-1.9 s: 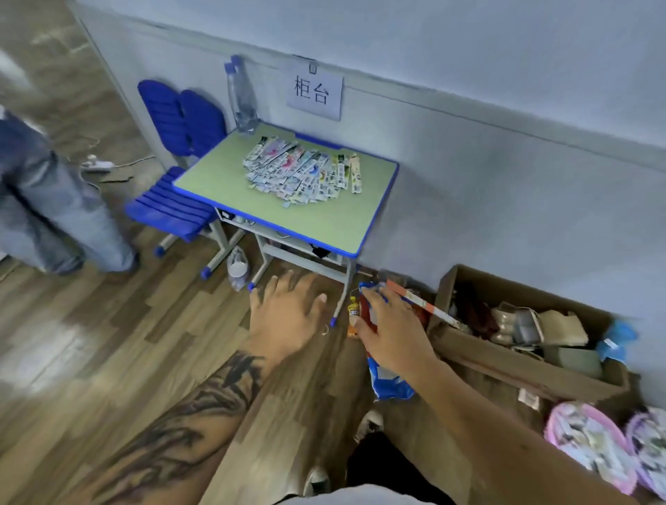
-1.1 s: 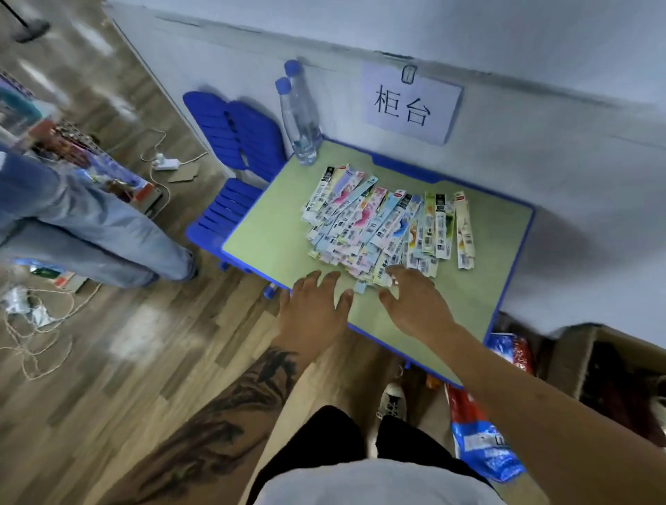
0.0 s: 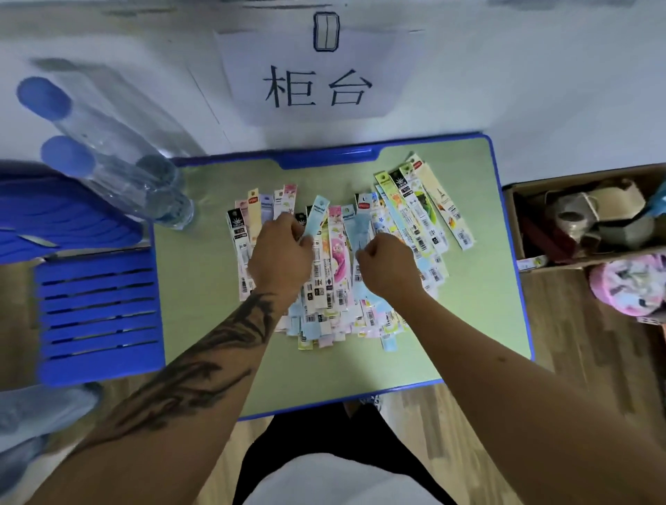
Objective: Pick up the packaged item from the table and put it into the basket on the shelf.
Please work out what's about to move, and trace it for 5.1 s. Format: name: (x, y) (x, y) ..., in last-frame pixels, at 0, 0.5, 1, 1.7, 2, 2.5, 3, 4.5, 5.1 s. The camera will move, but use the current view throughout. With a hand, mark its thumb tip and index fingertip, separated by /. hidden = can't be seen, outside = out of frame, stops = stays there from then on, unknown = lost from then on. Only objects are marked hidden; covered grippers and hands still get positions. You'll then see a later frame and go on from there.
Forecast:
light blue pen refill packet: (314, 221) (395, 250) outside outside outside hidden hidden hidden hidden
blue refill packet with red logo: (363, 231) (479, 289) outside outside outside hidden hidden hidden hidden
left hand: (306, 233)/(300, 236) (400, 264)/(385, 272) outside outside outside unknown
right hand: (365, 252)/(369, 263) (477, 298)/(491, 301) outside outside outside unknown

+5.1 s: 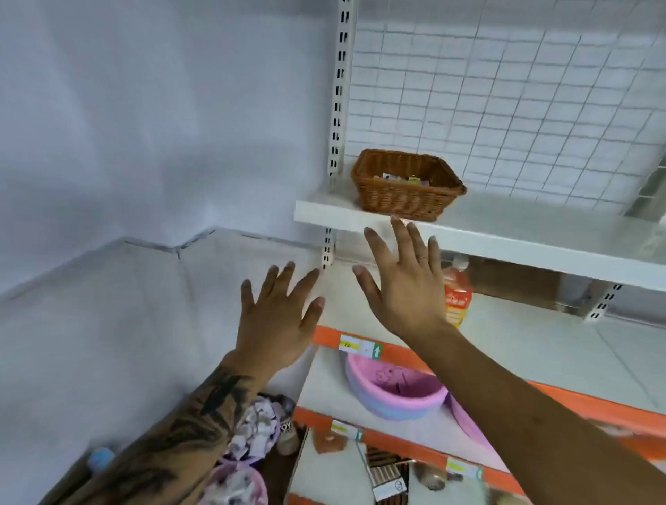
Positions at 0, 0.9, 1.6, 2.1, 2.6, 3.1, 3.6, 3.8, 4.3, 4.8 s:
yellow refill packet with red logo: hidden hidden hidden hidden hidden hidden hidden hidden outside (326, 379)
blue cartoon-print refill packet: hidden hidden hidden hidden hidden hidden hidden hidden outside (375, 399)

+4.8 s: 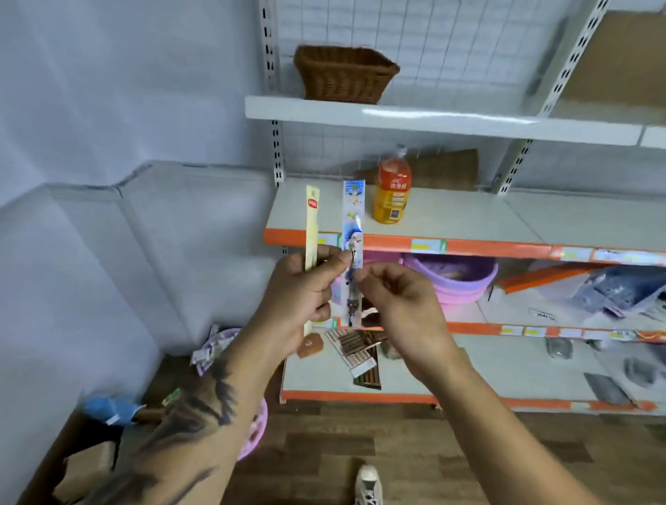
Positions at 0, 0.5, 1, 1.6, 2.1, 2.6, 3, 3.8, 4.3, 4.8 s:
yellow refill packet with red logo: (311, 253) (300, 82) (286, 57) (327, 26) (343, 87) hidden hidden hidden hidden hidden
blue cartoon-print refill packet: (353, 253) (369, 19) hidden hidden hidden hidden hidden hidden hidden hidden
left hand: (349, 259)/(347, 266) (296, 60)/(319, 77) (291, 50)/(294, 55) (293, 13)/(296, 22) (291, 110)/(287, 117) (267, 234)/(245, 214) outside unknown
right hand: (361, 272)/(350, 278) (376, 18)/(373, 29) (337, 74)/(345, 74) (330, 29)/(333, 25) (351, 92)/(355, 90) (273, 191)/(265, 175) (212, 493)/(183, 465) unknown

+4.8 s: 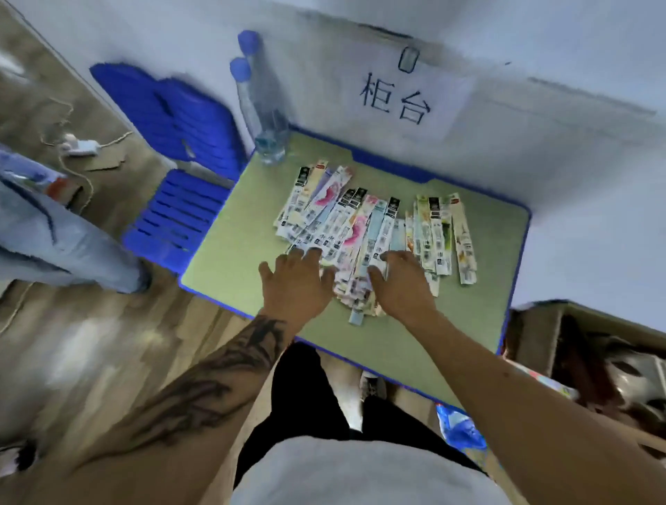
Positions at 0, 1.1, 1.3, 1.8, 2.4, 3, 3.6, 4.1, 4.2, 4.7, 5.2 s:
pink floral refill packet: (356, 230) (374, 223) (460, 300) outside hidden hidden hidden hidden hidden hidden hidden
black and white refill packet: (383, 234) (430, 262) (507, 342) outside hidden hidden hidden hidden hidden hidden hidden
left hand: (330, 270)/(316, 253) (367, 245)/(352, 248) (462, 327)/(451, 330) outside unknown
right hand: (372, 270)/(383, 262) (424, 284)/(420, 300) (500, 350)/(495, 371) outside unknown

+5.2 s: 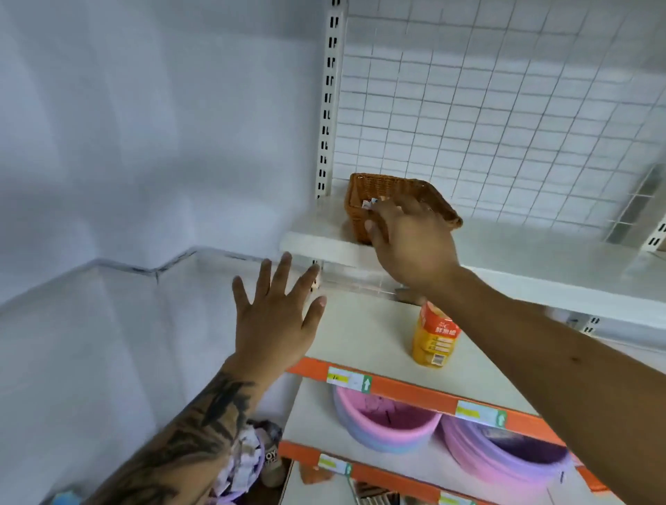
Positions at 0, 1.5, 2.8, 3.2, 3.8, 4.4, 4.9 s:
yellow refill packet with purple footprint: hidden hidden hidden hidden hidden outside (313, 466)

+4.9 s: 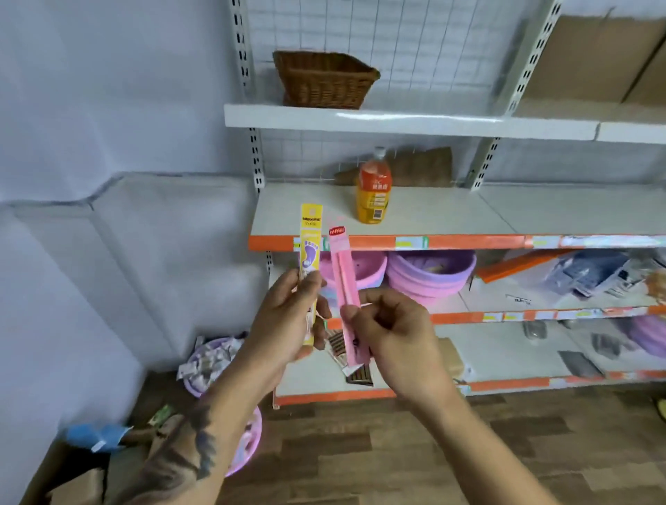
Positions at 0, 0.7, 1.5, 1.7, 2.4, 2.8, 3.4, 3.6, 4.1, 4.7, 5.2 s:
pink refill packet with red logo: (348, 295) (335, 50) hidden hidden hidden hidden hidden hidden hidden hidden hidden
yellow refill packet with purple footprint: (309, 269) (288, 53) (306, 16) (320, 18) hidden hidden hidden hidden hidden hidden hidden
left hand: (319, 272)/(325, 286) (293, 68)/(308, 86) (300, 30)/(311, 31) (285, 55)/(278, 57) (297, 149)/(280, 130) (249, 379)/(213, 368) unknown
right hand: (350, 310)/(352, 315) (332, 57)/(330, 61) (306, 40)/(315, 26) (323, 30)/(324, 27) (318, 67)/(324, 76) (269, 329)/(260, 306) unknown

